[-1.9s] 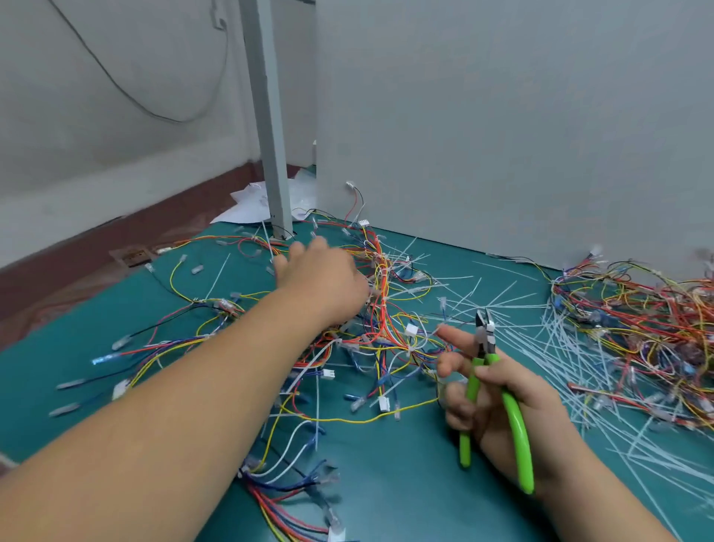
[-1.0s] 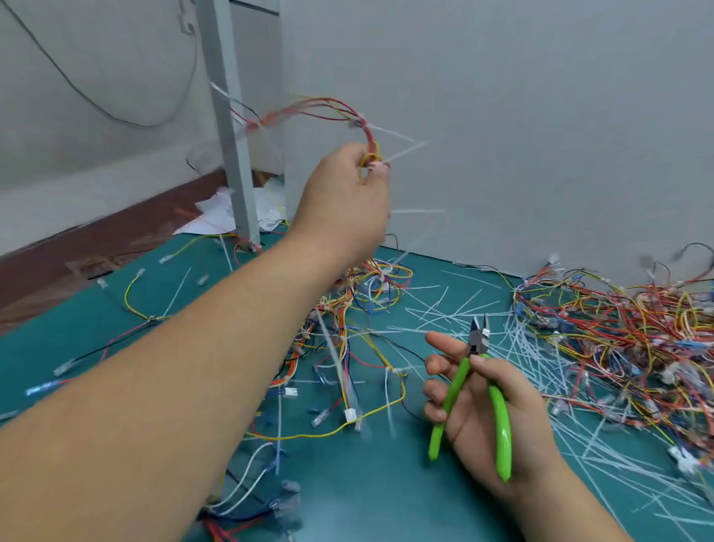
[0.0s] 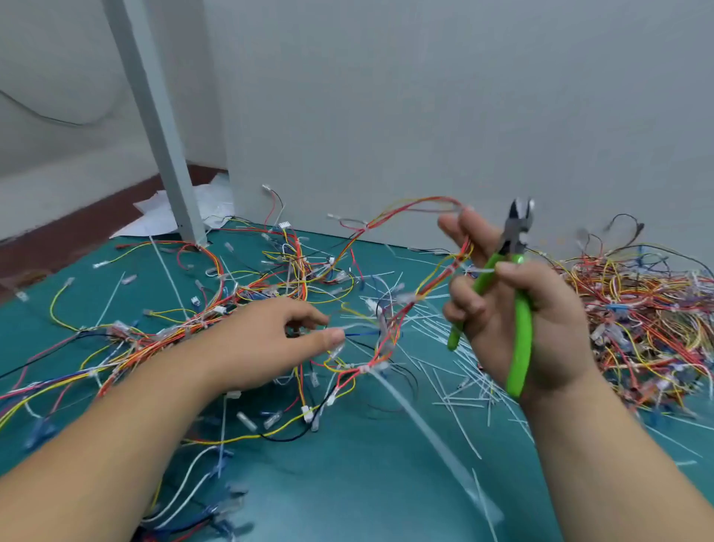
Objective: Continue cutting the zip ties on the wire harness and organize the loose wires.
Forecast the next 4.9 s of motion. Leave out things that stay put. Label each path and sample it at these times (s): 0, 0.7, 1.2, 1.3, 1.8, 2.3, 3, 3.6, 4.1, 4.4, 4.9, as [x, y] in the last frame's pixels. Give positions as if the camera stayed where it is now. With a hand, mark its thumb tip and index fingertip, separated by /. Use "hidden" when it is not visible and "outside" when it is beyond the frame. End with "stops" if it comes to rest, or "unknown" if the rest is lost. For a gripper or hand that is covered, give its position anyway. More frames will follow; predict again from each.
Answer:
green-handled wire cutters: [504, 282] [456, 284] [492, 287] [492, 295] [484, 295] [458, 291] [478, 294] [437, 339] [501, 317] [489, 312] [478, 306]
multicolored wire harness: [452, 263] [411, 290] [431, 285] [426, 282] [421, 284] [414, 294] [426, 281] [370, 254] [388, 252] [376, 286] [433, 269]
left hand: [344, 329]/[333, 330] [364, 284]/[366, 284] [371, 287]/[349, 311] [347, 251]/[332, 280] [308, 287]/[310, 279] [361, 329]/[343, 338] [365, 305]/[360, 310] [316, 224]/[300, 204] [324, 236]/[333, 205] [326, 236]/[358, 206] [371, 253]/[358, 248]
right hand: [486, 272]/[451, 219] [437, 292]/[405, 248] [488, 291]/[435, 243] [473, 287]/[442, 246] [470, 288]/[444, 251] [439, 306]/[410, 254] [461, 291]/[438, 248] [411, 333]/[382, 291] [474, 304]/[448, 261] [470, 327]/[422, 267] [452, 314]/[427, 248]

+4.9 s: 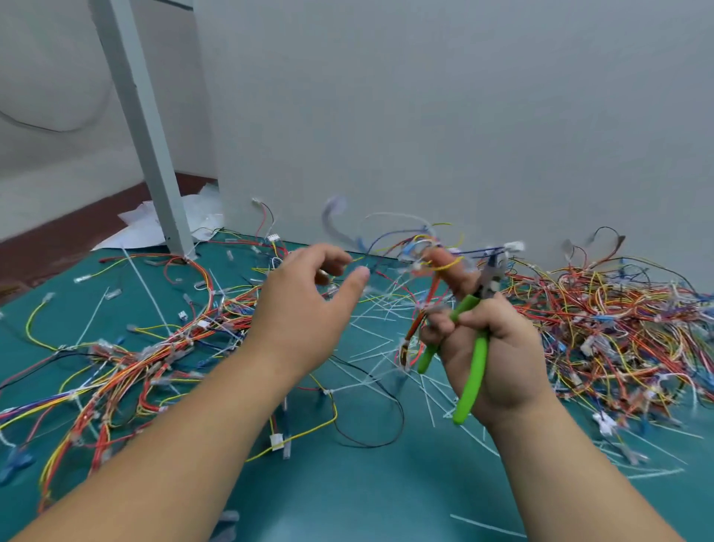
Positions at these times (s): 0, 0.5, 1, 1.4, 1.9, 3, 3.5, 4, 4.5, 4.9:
green-handled wire cutters: [474, 322] [525, 310] [500, 319] [436, 350] [440, 336] [486, 321] [462, 380] [466, 369] [444, 386] [446, 379]
multicolored wire harness: [430, 285] [471, 269] [452, 274] [409, 303] [397, 304] [432, 293] [412, 327] [421, 321] [409, 330] [382, 332]
left hand: [367, 269]/[353, 264] [309, 277]/[306, 280] [308, 218]/[312, 282] [370, 243]/[387, 261] [391, 216]/[383, 249] [331, 263]/[358, 278] [421, 284]/[416, 296] [443, 340]/[404, 265] [423, 311]/[418, 316] [361, 289]/[367, 302]
right hand: [450, 331]/[423, 264] [533, 297]/[485, 245] [492, 299]/[466, 254] [412, 336]/[402, 275] [415, 325]/[382, 284] [481, 313]/[425, 263] [438, 380]/[409, 312] [446, 353]/[412, 305] [423, 379]/[391, 332] [427, 369]/[404, 304]

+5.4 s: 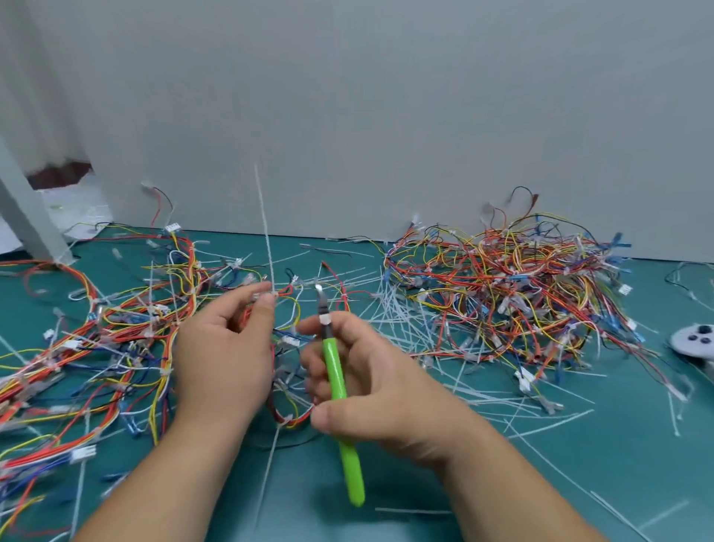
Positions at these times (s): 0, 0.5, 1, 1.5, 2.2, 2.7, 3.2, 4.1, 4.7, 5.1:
green-handled wire cutters: [336, 380] [373, 330] [353, 332] [330, 349] [356, 325] [328, 335] [331, 334] [335, 335] [371, 319] [388, 312]
multicolored wire harness: [290, 346] [311, 349] [307, 350] [306, 357] [313, 352] [304, 345] [306, 350] [308, 348] [308, 341] [319, 344]
left hand: [267, 291]/[274, 285] [277, 292]/[279, 268] [285, 293]/[297, 290] [306, 315]/[314, 304] [307, 294]/[315, 301] [289, 294]/[291, 289] [292, 298]/[295, 291] [291, 300]/[294, 292] [289, 286]/[294, 288] [306, 300]/[313, 307]
right hand: [310, 427]/[292, 338] [344, 348]/[325, 295] [321, 344]/[320, 306] [306, 385]/[309, 287] [337, 348]/[329, 274] [309, 374]/[328, 332] [311, 363]/[324, 318] [318, 357]/[326, 353] [354, 327]/[328, 300] [370, 323]/[345, 277]

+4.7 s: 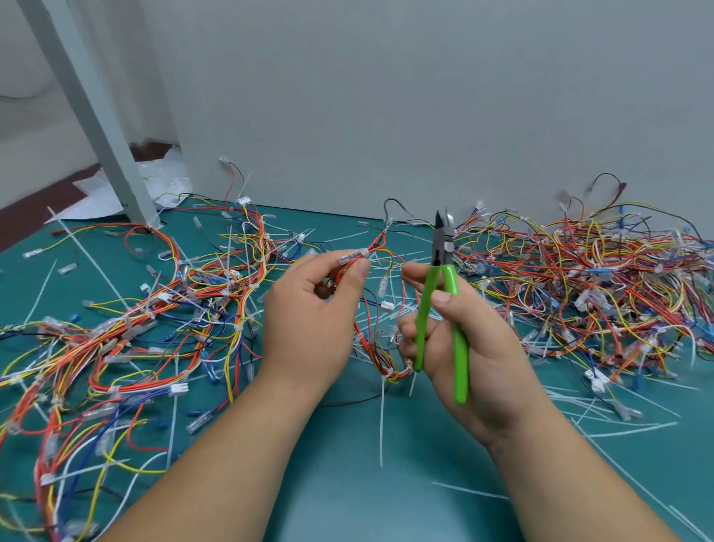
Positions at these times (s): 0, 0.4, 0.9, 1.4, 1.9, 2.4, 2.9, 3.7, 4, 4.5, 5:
green-handled wire cutters: [444, 296] [464, 290] [479, 289] [445, 304] [531, 282] [517, 288] [492, 287] [402, 315] [412, 311] [413, 307] [414, 305]
multicolored wire harness: [377, 313] [386, 318] [379, 307] [387, 315] [423, 279] [414, 290] [397, 287] [375, 298] [376, 295] stops
left hand: [361, 258]/[368, 260] [375, 273]/[383, 281] [351, 250]/[368, 251] [386, 287]/[389, 257] [355, 258]/[344, 247] [397, 285]/[398, 269] [352, 257]/[353, 277] [346, 257]/[356, 274] [361, 261]/[371, 260] [367, 260]/[375, 253] [367, 262]/[376, 257]
right hand: [428, 302]/[399, 275] [447, 298]/[418, 253] [461, 294]/[430, 253] [427, 314]/[394, 260] [536, 264]/[463, 223] [524, 271]/[444, 231] [485, 276]/[452, 236] [377, 335]/[393, 297] [387, 327]/[404, 289] [389, 322]/[403, 281] [394, 319]/[400, 278]

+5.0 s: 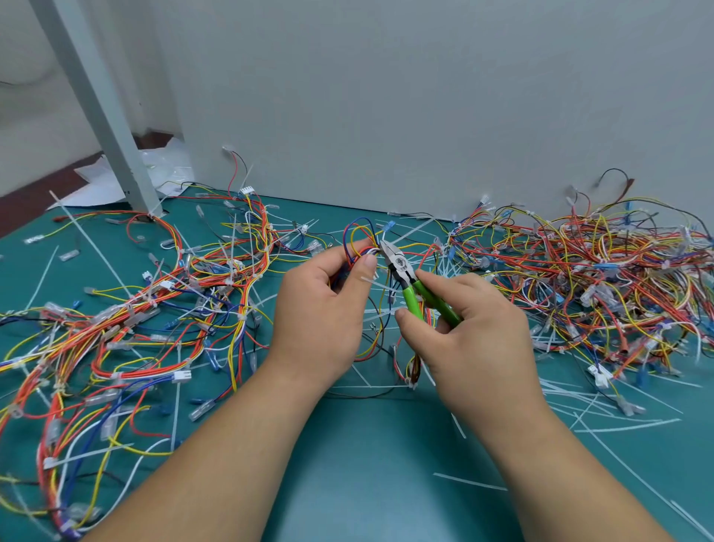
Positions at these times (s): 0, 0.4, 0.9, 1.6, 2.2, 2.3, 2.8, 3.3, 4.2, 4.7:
green-handled wire cutters: [419, 296] [450, 296] [476, 285] [479, 276] [439, 282] [447, 273] [425, 297] [419, 307] stops
multicolored wire harness: [382, 282] [395, 279] [400, 279] [392, 264] [389, 274] [391, 276] [387, 283] [382, 282] [389, 277] [388, 277]
left hand: [372, 252]/[382, 246] [354, 246]/[364, 243] [379, 266]/[335, 233] [389, 263]/[391, 272] [362, 246]/[384, 281] [369, 257]/[384, 279] [376, 265]/[382, 259] [366, 274]/[372, 266] [373, 270]/[369, 276] [368, 270]/[377, 271]
right hand: [399, 310]/[406, 268] [426, 285]/[429, 278] [473, 264]/[435, 257] [477, 257]/[462, 229] [414, 293]/[433, 270] [424, 286]/[441, 257] [404, 311]/[417, 269] [401, 321]/[409, 282] [401, 318]/[405, 286] [404, 316]/[405, 286]

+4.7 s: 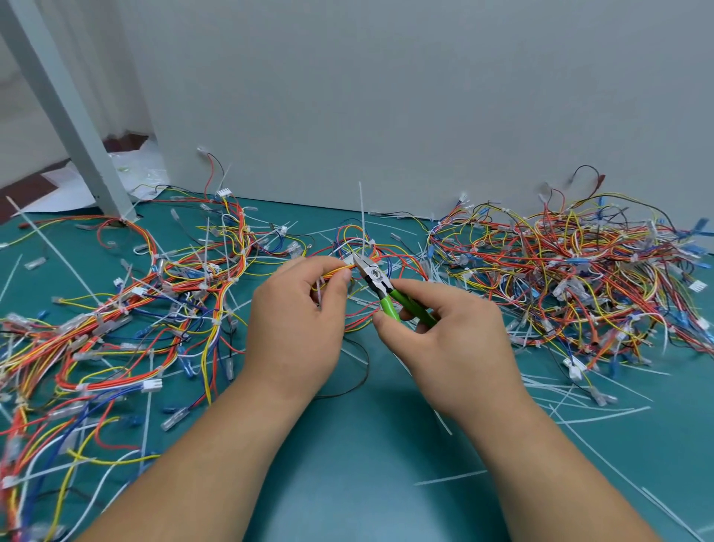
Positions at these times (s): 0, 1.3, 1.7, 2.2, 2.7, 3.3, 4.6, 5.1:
green-handled wire cutters: [395, 302] [407, 307] [430, 295] [381, 321] [421, 306] [370, 305] [395, 282] [398, 283]
left hand: [342, 271]/[352, 271] [343, 259]/[369, 254] [347, 259]/[358, 234] [359, 276]/[377, 261] [360, 262]/[373, 261] [328, 258]/[351, 254] [347, 263]/[361, 246] [352, 266]/[363, 247]
right hand: [379, 316]/[380, 286] [388, 301]/[365, 263] [419, 278]/[397, 238] [349, 331]/[355, 261] [402, 300]/[395, 238] [364, 362]/[351, 297] [369, 306]/[397, 258] [374, 306]/[391, 266]

